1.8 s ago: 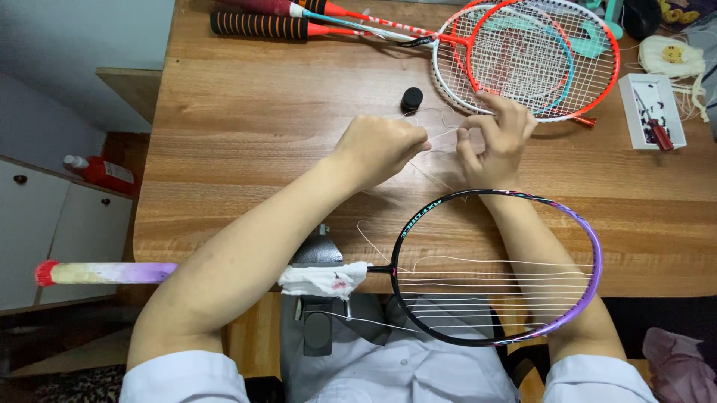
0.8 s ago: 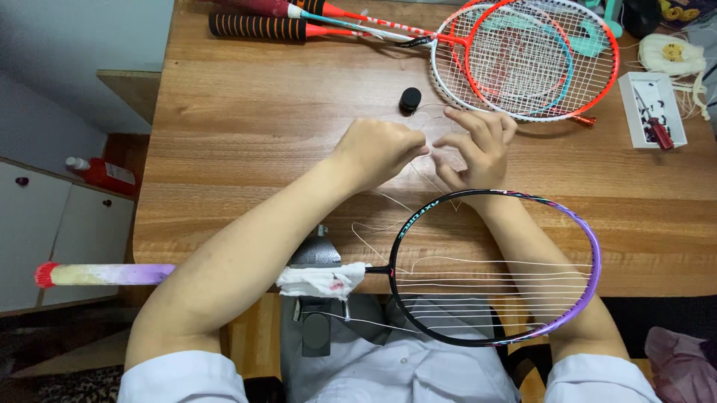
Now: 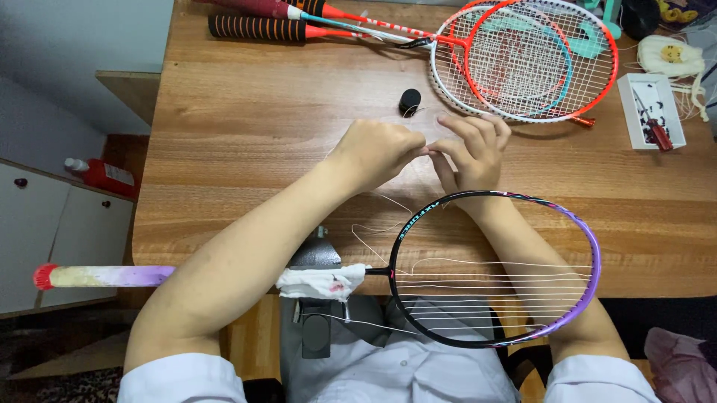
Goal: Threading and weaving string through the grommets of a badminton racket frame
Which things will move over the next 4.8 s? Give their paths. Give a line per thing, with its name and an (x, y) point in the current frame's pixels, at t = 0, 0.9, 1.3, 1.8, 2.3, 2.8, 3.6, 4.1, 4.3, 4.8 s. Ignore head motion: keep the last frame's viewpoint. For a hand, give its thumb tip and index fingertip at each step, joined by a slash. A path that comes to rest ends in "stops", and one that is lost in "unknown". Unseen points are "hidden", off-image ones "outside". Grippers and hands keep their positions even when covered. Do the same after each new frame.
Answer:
left hand: (419, 150)/(420, 149) (419, 150)/(419, 149) (418, 151)/(420, 149) (419, 152)/(420, 151) (418, 151)/(420, 149) (417, 149)/(418, 147) (419, 151)/(419, 149) (419, 152)/(418, 150) (421, 144)/(417, 145) (425, 134)/(421, 134)
right hand: (427, 148)/(432, 145) (429, 148)/(435, 150) (432, 149)/(439, 130) (429, 148)/(431, 150) (439, 146)/(442, 133) (445, 141)/(447, 144) (452, 140)/(456, 142) (437, 144)/(438, 147) (440, 142)/(442, 145) (440, 143)/(444, 145)

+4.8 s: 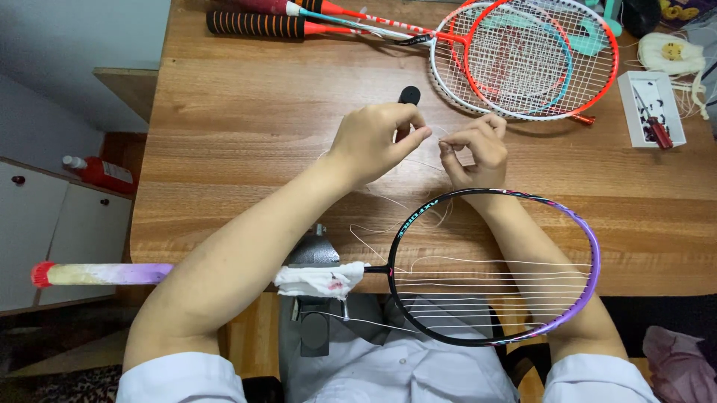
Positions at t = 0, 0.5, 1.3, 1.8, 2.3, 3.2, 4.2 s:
white racket string: (417, 165) (411, 166) (408, 166) (395, 155) (362, 159) stops
left hand: (425, 130)/(421, 131) (428, 133)/(431, 126) (431, 125)/(434, 120) (423, 97)/(425, 91) (371, 11)/(372, 3) (377, 243)/(389, 239) (373, 262)/(381, 255)
right hand: (440, 140)/(444, 142) (435, 145)/(437, 144) (429, 151)/(432, 147) (457, 147)/(448, 139) (466, 136)/(455, 128) (464, 132)/(453, 126) (461, 130)/(451, 126)

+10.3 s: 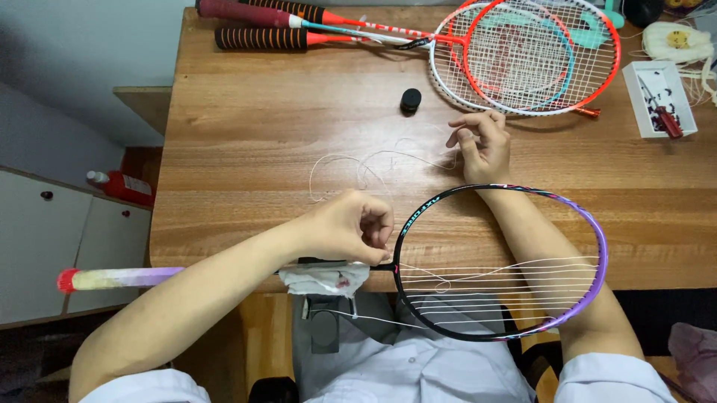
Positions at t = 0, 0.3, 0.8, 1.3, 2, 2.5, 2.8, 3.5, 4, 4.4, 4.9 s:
left hand: (383, 258)/(382, 243) (382, 257)/(379, 244) (382, 257)/(381, 245) (384, 260)/(387, 250) (379, 258)/(382, 248) (383, 257)/(383, 246) (386, 255)/(383, 244) (391, 260)/(386, 247) (395, 267)/(389, 248) (396, 272)/(385, 244) (396, 273)/(387, 250)
right hand: (460, 129)/(451, 124) (461, 129)/(451, 124) (461, 128)/(451, 124) (461, 128)/(452, 125) (460, 129)/(452, 126) (460, 128)/(451, 125) (460, 129)/(452, 126) (430, 166)/(429, 168) (406, 256)/(403, 249) (405, 272)/(407, 265) (427, 255)/(426, 252)

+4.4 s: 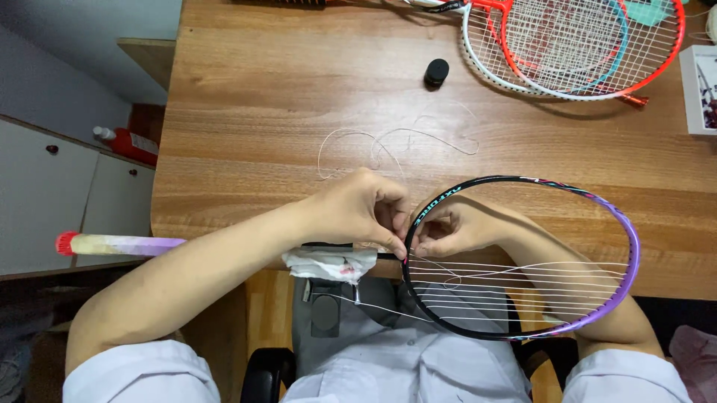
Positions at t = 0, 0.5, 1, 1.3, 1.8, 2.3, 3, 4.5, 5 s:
white racket string: (376, 141) (378, 142) (392, 142) (393, 143) (390, 143) (376, 149) (373, 149) stops
left hand: (404, 260)/(395, 229) (404, 262)/(396, 236) (479, 230)/(466, 233) (533, 230)/(511, 226) (551, 217)/(562, 223) (589, 260)/(577, 253) (620, 261)/(605, 263) (623, 269)/(617, 274) (622, 265)/(615, 267)
right hand: (413, 260)/(415, 252) (437, 243)/(437, 240) (512, 247)/(512, 242) (532, 235)/(529, 230) (561, 215)/(556, 201) (545, 194)/(535, 190) (516, 185)/(512, 181) (513, 177)/(508, 180) (560, 145)/(552, 156)

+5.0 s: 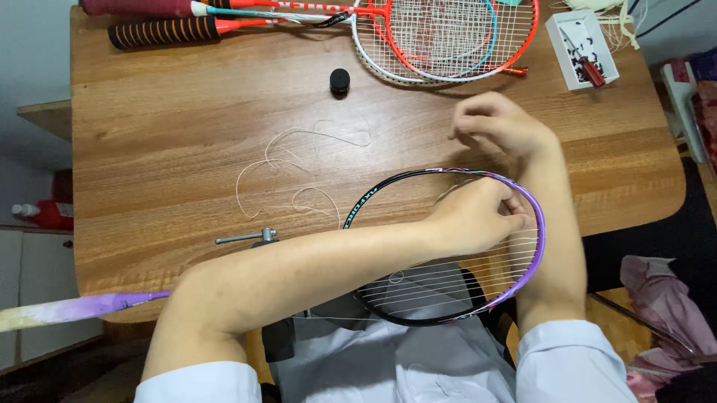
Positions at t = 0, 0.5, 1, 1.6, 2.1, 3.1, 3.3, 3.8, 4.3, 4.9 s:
white racket string: (285, 166) (287, 170) (286, 168) (278, 184) (447, 229) (292, 193) stops
left hand: (524, 221)/(521, 224) (520, 197)/(514, 209) (522, 201)/(519, 209) (525, 189)/(512, 176) (481, 204)/(493, 206) (508, 181)/(514, 185) (504, 182)/(498, 189) (504, 194)/(498, 194) (508, 197)/(500, 196) (512, 196)/(501, 196)
right hand: (455, 127)/(453, 139) (533, 181)/(522, 155) (531, 178)/(528, 155) (532, 182)/(529, 178) (610, 157)/(604, 168) (528, 182)/(535, 182) (523, 183)/(533, 187) (548, 176)/(540, 181) (549, 179)/(542, 183) (544, 182)/(542, 187)

